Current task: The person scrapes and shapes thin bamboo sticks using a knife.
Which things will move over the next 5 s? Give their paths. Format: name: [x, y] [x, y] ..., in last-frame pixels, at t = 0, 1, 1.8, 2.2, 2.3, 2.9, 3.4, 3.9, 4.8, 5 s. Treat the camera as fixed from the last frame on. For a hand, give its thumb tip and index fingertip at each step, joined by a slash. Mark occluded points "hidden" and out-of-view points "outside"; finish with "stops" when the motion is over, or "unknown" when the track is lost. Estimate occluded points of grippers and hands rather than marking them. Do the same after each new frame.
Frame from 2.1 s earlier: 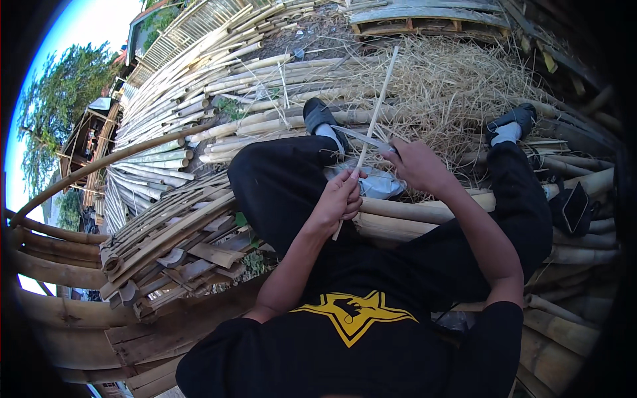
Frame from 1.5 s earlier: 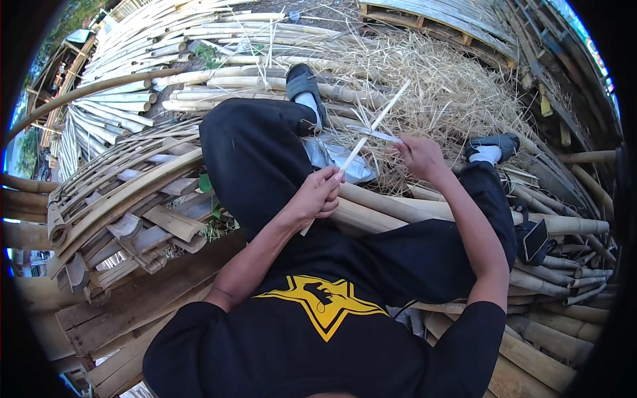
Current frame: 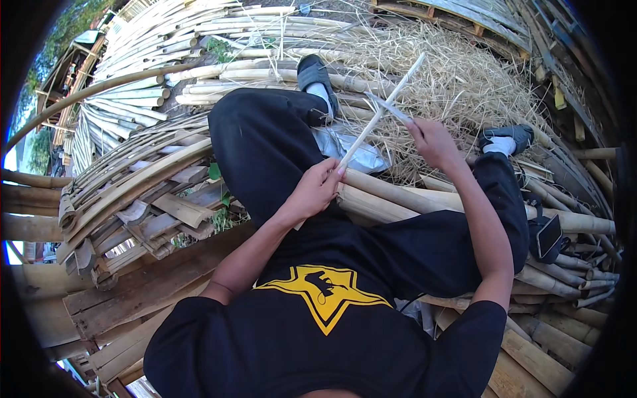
thin bamboo stick: [356, 144] [384, 144] [366, 129] [346, 149] [348, 156] [338, 164] [342, 152] [354, 151] [366, 147] [374, 143]
black-handled knife: [403, 117] [427, 117] [369, 144] [406, 110] [414, 113] [408, 120] [383, 138] [381, 136] [428, 109] [442, 106]
left hand: [345, 171]/[345, 180] [367, 165]/[369, 173] [357, 144]/[361, 151] [347, 157]/[355, 160] [346, 166]/[353, 170] [343, 160]/[349, 169] [347, 146]/[352, 160] [364, 142]/[364, 155] [369, 145]/[370, 159] [366, 150]/[364, 171]
right hand: [409, 124]/[418, 134] [409, 111]/[406, 122] [376, 150]/[385, 155] [410, 118]/[418, 127] [414, 122]/[422, 129] [407, 124]/[420, 132] [384, 145]/[399, 153] [395, 141]/[401, 140] [434, 121]/[439, 122] [441, 117]/[449, 121]

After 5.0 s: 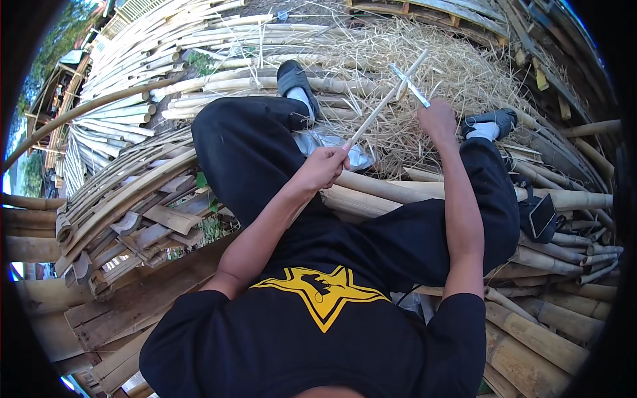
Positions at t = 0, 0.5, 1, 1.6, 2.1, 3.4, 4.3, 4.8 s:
thin bamboo stick: [353, 140] [357, 142] [358, 153] [359, 157] [354, 141] hidden [288, 21] [303, 36]
black-handled knife: [420, 98] [399, 112] [400, 121] [414, 118] [416, 108] [366, 92] [365, 95] [377, 110]
left hand: [347, 147]/[347, 168] [346, 158]/[343, 169] [349, 166]/[346, 174] [352, 168]/[349, 178] [345, 157]/[353, 153] outside/[321, 10] [281, 5]/[306, 31] [295, 20]/[318, 43]
right hand: [421, 109]/[429, 112] [398, 122]/[411, 129] [400, 128]/[410, 129] [419, 121]/[428, 121] [413, 117]/[423, 122] [365, 96]/[371, 96] [362, 101]/[364, 110] [375, 113]/[381, 111]

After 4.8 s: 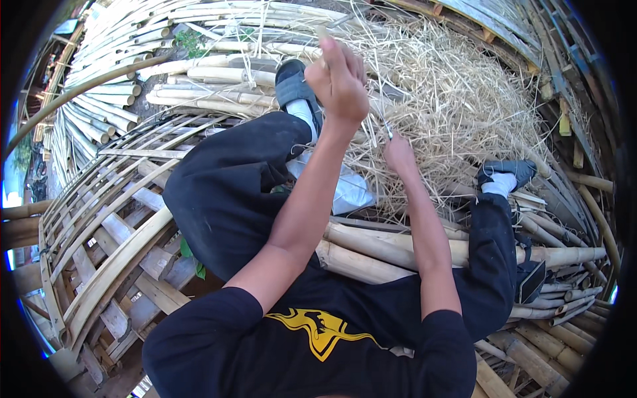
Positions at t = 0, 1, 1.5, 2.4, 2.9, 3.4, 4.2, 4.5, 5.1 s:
thin bamboo stick: [323, 64] [315, 58] [328, 56] [310, 57] [311, 55] [311, 57] [306, 98] [331, 108] [396, 140]
black-handled knife: [389, 132] [393, 93] [393, 120] [380, 101] [390, 124] [380, 103] [394, 121] [422, 123] [541, 142]
left hand: [316, 36]/[346, 75] [311, 23]/[341, 68] [322, 20]/[346, 69] [308, 19]/[334, 65] [314, 16]/[338, 67] [314, 15]/[337, 67] [135, 74]/[203, 113] [75, 124]/[153, 161] [89, 212]/[129, 180]
right hand: [387, 137]/[393, 134] [388, 100]/[387, 107] [385, 121]/[383, 133] [378, 107]/[378, 112] [385, 130]/[386, 135] [377, 109]/[380, 113] [391, 126]/[396, 133] [425, 102]/[407, 106] [549, 120]/[537, 124]

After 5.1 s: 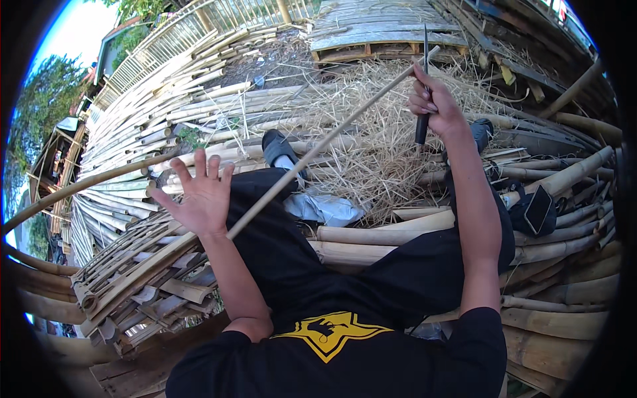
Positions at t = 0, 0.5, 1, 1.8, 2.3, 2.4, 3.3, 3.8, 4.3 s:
thin bamboo stick: [328, 139] [343, 198] [330, 199] [329, 206] [332, 210] [332, 213] [304, 206] [304, 225] [309, 204]
black-handled knife: [425, 85] [385, 143] [368, 148] [369, 144] [374, 142] [376, 150] [350, 152] [342, 164] [333, 176]
left hand: [154, 188]/[188, 155] [343, 200]/[350, 209] [330, 198]/[331, 215] [329, 210]/[327, 223] [332, 214]/[329, 226] [333, 217]/[330, 230] [307, 196]/[312, 212] [307, 219]/[307, 234] [311, 204]/[307, 212]
right hand: [419, 67]/[414, 77] [376, 142]/[381, 152] [367, 157]/[380, 157] [376, 150]/[385, 150] [389, 145]/[391, 144] [388, 149]/[390, 148] [354, 158]/[363, 157] [416, 144]/[420, 148] [345, 181]/[350, 178]

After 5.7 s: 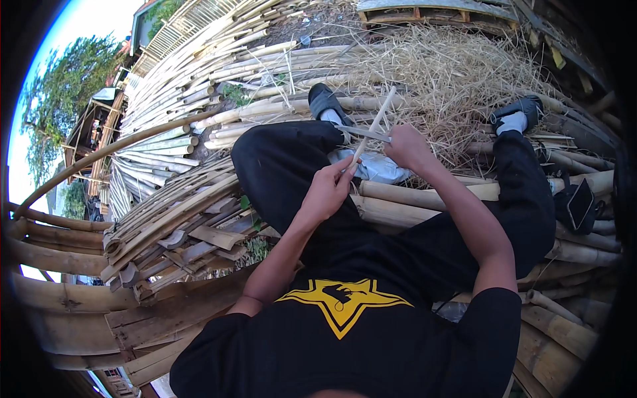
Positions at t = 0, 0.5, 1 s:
thin bamboo stick: [352, 167] [310, 92] hidden
black-handled knife: [380, 137] [446, 112] [440, 113]
left hand: [353, 169]/[359, 161] [313, 89]/[313, 82] [227, 36]/[225, 39]
right hand: [391, 143]/[397, 141] [448, 117]/[455, 121] [434, 114]/[444, 126]

